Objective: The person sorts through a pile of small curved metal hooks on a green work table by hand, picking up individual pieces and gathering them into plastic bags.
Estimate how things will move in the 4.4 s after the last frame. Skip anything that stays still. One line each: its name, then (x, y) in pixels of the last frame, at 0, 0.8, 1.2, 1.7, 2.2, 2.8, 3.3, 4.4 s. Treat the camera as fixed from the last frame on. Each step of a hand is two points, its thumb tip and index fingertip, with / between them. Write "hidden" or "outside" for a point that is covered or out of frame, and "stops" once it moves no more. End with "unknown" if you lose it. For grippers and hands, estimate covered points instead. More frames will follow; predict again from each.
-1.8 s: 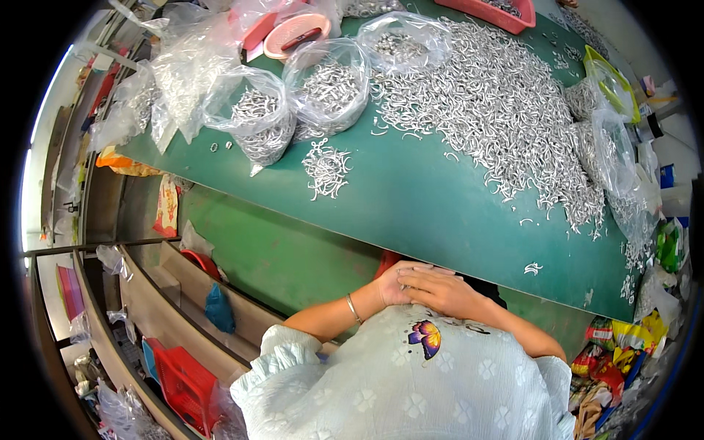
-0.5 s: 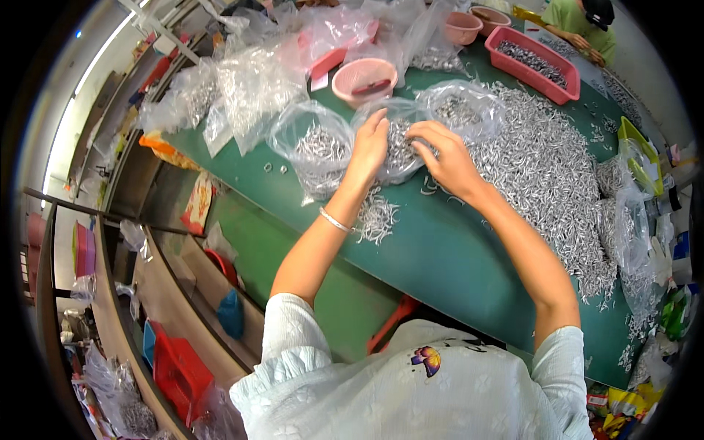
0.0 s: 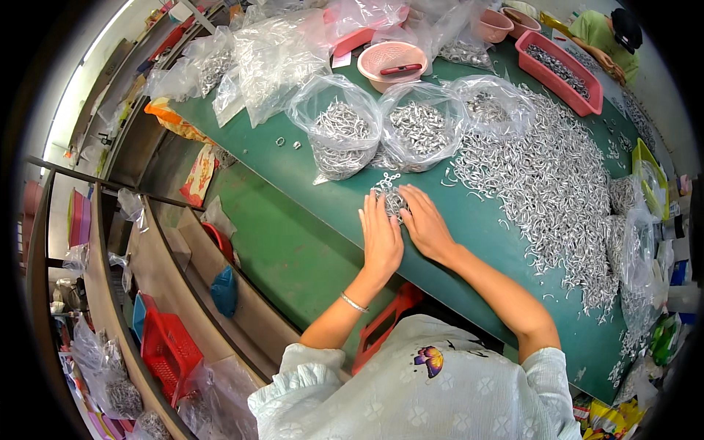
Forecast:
handful of curved metal hooks: (391, 202) (405, 226) (404, 236) (386, 263) (388, 264) (409, 240) (333, 113) hidden
cross-shaped metal piece: (387, 179) (387, 179) (387, 179) (387, 179) (387, 179) (387, 179) (387, 179) (391, 209)
left hand: (391, 217)/(381, 194) (368, 195)/(378, 180) (370, 253)/(346, 239) (373, 262)/(357, 242) (382, 254)/(370, 236) (382, 231)/(388, 209) (305, 87)/(315, 83) (391, 246)/(369, 231)
right hand: (402, 211)/(402, 191) (395, 245)/(399, 215) (401, 226)/(399, 209) (390, 252)/(381, 248) (395, 244)/(382, 246) (422, 210)/(402, 215) (316, 75)/(310, 91) (388, 201)/(377, 195)

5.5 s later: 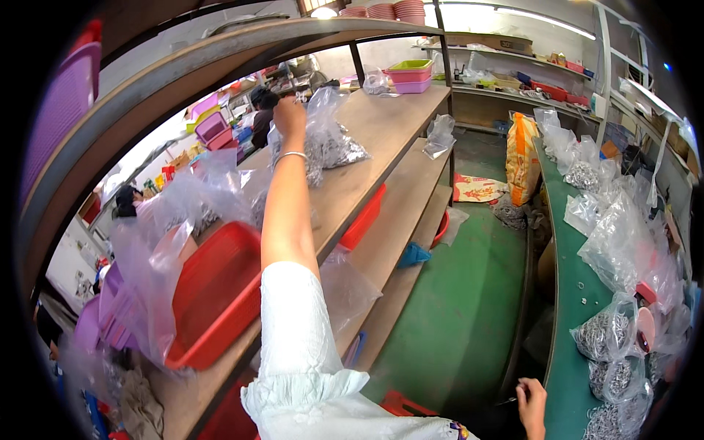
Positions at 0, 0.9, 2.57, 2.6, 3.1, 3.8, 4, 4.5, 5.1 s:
left hand: (295, 100)/(294, 102) (426, 97)/(421, 90) outside outside outside outside outside outside (475, 433)/(475, 437)
right hand: (520, 389)/(521, 385) outside unknown

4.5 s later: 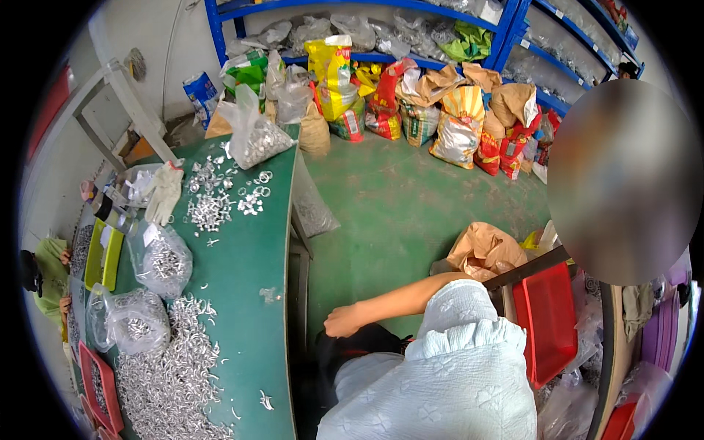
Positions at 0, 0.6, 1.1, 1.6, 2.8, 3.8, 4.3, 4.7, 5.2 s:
left hand: (301, 416)/(299, 412) outside (234, 419)/(199, 422) outside outside outside outside (244, 436)/(222, 428) (245, 439)/(228, 433)
right hand: (341, 337)/(339, 331) (346, 343)/(344, 340) (307, 395)/(302, 395) (241, 431)/(212, 424) outside (212, 409)/(202, 408) (233, 414)/(200, 405) (249, 418)/(237, 424) (245, 415)/(230, 416)

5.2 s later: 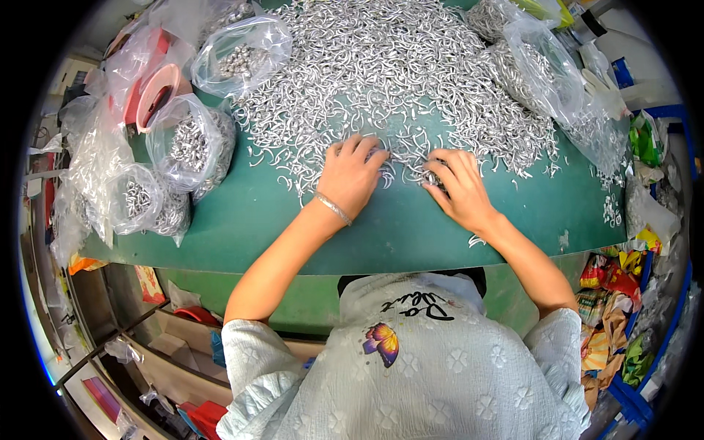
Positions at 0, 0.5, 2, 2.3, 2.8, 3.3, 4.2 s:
left hand: (374, 175)/(385, 154) (344, 140)/(346, 129) (321, 156)/(350, 107) (323, 150)/(351, 117) (469, 135)/(485, 107) (423, 143)/(436, 125) (462, 90)/(478, 74)
right hand: (426, 187)/(426, 167) (451, 78)/(430, 75) (451, 210)/(452, 197) (464, 203)/(468, 198) (530, 160)/(540, 148) (464, 189)/(469, 168) (458, 130)/(476, 98)

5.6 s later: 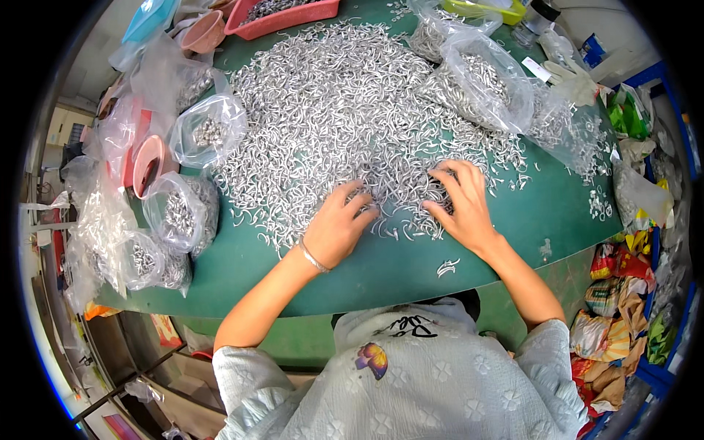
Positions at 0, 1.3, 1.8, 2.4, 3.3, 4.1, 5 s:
left hand: (358, 223)/(375, 211) (342, 224)/(352, 207) (344, 201)/(353, 180) (378, 198)/(379, 159) (346, 216)/(343, 197) (345, 244)/(353, 221) (410, 288)/(416, 264)
right hand: (427, 203)/(430, 177) (557, 145)/(558, 144) (514, 133)/(515, 122) (388, 204)/(389, 170) (461, 175)/(460, 158) (387, 236)/(373, 212) (446, 275)/(447, 259)

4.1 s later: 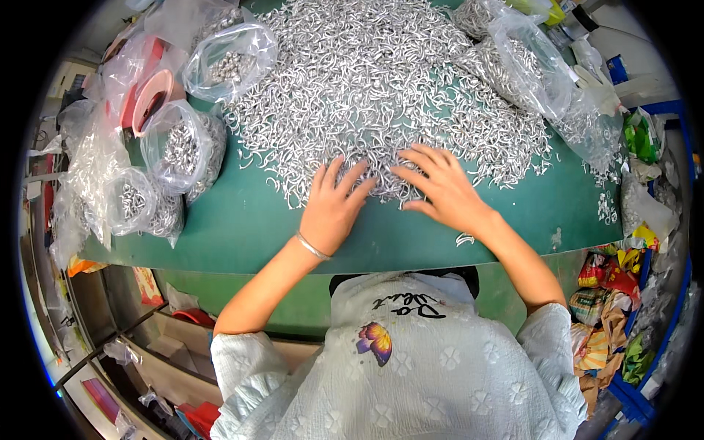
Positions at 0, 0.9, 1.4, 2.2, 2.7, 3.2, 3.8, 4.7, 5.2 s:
small cluster of a few metal hooks: (465, 239) (463, 239) (559, 216) stops
left hand: (358, 202)/(372, 177) (423, 256)/(434, 230) (461, 218)/(486, 189) (406, 186)/(427, 170) (412, 207)/(430, 182) (413, 206)/(428, 181) (369, 150)/(367, 133) (362, 186)/(375, 168) (440, 245)/(448, 233)
right hand: (407, 198)/(397, 170) (460, 247)/(464, 231) (551, 205)/(561, 200) (435, 223)/(438, 190) (477, 198)/(479, 188) (465, 197)/(470, 180) (512, 169)/(507, 154) (472, 210)/(479, 200) (460, 199)/(466, 193)

